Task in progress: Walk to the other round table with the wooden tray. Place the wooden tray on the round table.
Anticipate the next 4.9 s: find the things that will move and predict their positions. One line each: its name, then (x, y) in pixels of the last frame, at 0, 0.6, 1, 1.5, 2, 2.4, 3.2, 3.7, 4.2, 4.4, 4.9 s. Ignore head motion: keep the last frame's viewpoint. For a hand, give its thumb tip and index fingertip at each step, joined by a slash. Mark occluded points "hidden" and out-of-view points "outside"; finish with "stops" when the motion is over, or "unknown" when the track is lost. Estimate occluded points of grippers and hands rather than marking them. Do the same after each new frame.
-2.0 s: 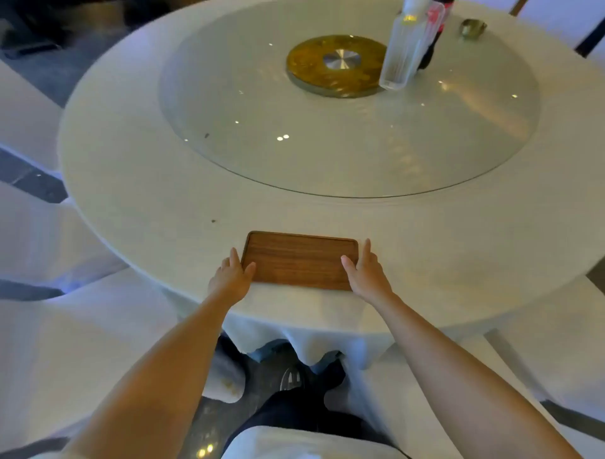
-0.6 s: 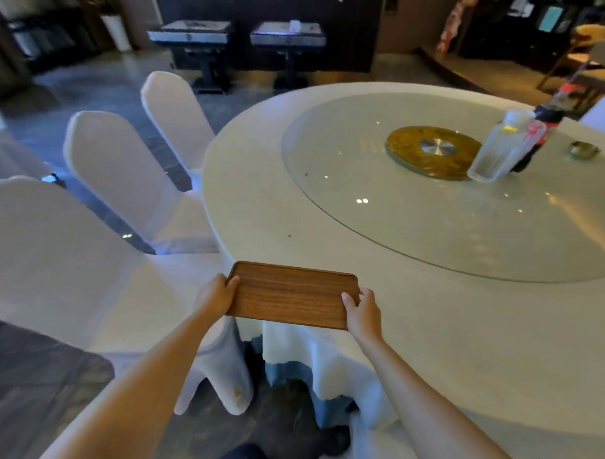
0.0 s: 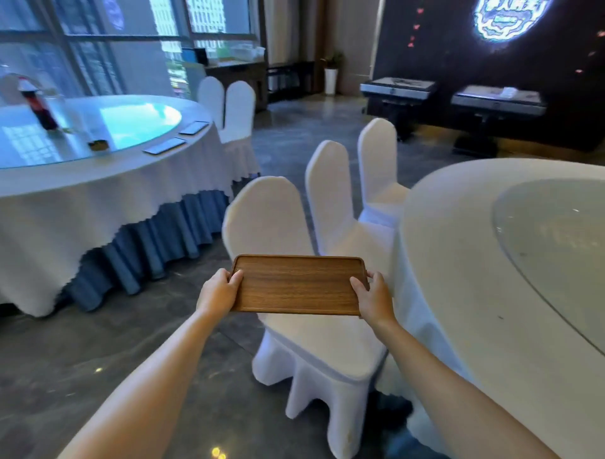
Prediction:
brown wooden tray: (299, 285) (137, 231) (125, 191) (140, 160) (149, 138) (162, 140) stops
left hand: (238, 269)/(233, 286) (80, 232)/(78, 245) (80, 192)/(78, 203) (108, 160)/(108, 166) (122, 140)/(124, 147) (138, 143)/(139, 149) (144, 153)/(143, 160) (144, 153)/(144, 159) (140, 149)/(142, 157) (144, 139)/(147, 145) (173, 130)/(174, 137)
right hand: (353, 277)/(363, 273) (183, 216)/(197, 213) (160, 181)/(170, 181) (167, 153)/(176, 155) (173, 132)/(177, 135) (184, 136)/(184, 140) (179, 137)/(182, 142) (179, 138)/(181, 139) (178, 135)/(182, 139) (179, 128)/(182, 131) (197, 116)/(200, 119)

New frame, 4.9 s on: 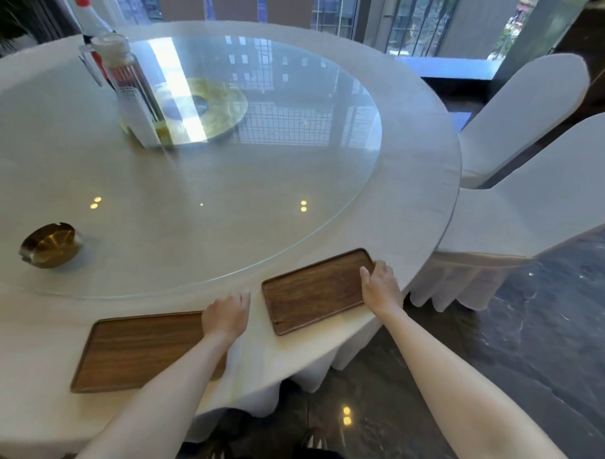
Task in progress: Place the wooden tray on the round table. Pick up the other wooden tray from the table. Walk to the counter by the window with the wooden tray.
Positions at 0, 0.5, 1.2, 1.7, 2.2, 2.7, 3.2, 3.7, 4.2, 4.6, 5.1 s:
dark wooden tray: (320, 291) (322, 291) (278, 280) (179, 318) (161, 347) (158, 348) (159, 348) (162, 347) (240, 319) (428, 313) outside
left hand: (242, 287)/(237, 301) (272, 294)/(258, 305) (212, 276)/(204, 289) (102, 310)/(103, 323) (90, 333)/(91, 345) (88, 334)/(91, 346) (97, 336)/(93, 344) (123, 343)/(102, 351) (205, 304)/(189, 299) (393, 281)/(359, 274) outside
right hand: (363, 265)/(373, 263) (370, 269)/(378, 273) (330, 266)/(343, 278) (240, 301)/(249, 318) (223, 333)/(230, 350) (218, 333)/(226, 347) (223, 329)/(234, 342) (219, 332)/(233, 347) (300, 325)/(302, 343) (521, 357)/(511, 379) outside

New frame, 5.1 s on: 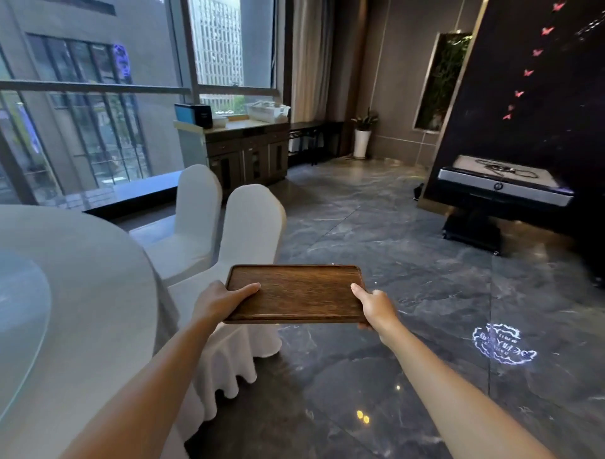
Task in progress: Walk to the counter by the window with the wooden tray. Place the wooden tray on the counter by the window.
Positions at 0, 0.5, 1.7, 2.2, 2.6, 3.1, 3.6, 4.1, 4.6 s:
dark wooden tray: (295, 292) (337, 223) (344, 159) (325, 143) (314, 132) (295, 128) (282, 125) (267, 120) (246, 116)
left hand: (260, 283)/(239, 300) (311, 213)/(300, 222) (330, 156)/(323, 163) (315, 139)/(310, 145) (305, 130)/(302, 134) (288, 127)/(284, 131) (275, 123)/(273, 127) (261, 119)/(259, 122) (240, 116)/(238, 119)
right hand: (352, 283)/(356, 306) (373, 222)/(377, 233) (360, 155)/(364, 159) (339, 140)/(341, 145) (324, 130)/(327, 133) (304, 126)/(306, 130) (289, 122)/(291, 125) (273, 118)/(275, 119) (251, 114)/(254, 116)

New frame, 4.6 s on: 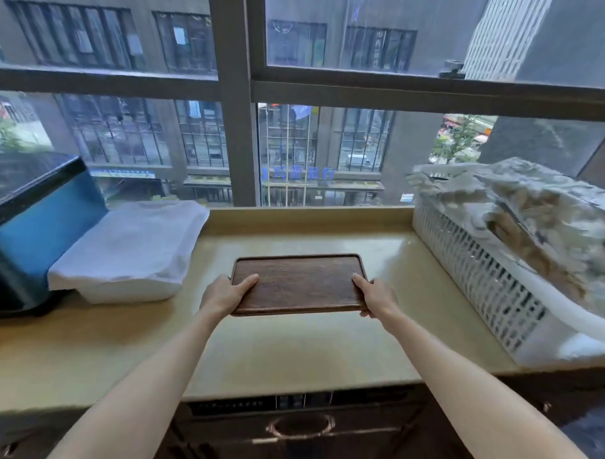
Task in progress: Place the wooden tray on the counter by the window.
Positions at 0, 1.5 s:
dark wooden tray: (298, 283) (302, 234)
left hand: (256, 274)/(236, 292) (272, 226)/(253, 236)
right hand: (352, 274)/(362, 293) (343, 228)/(342, 236)

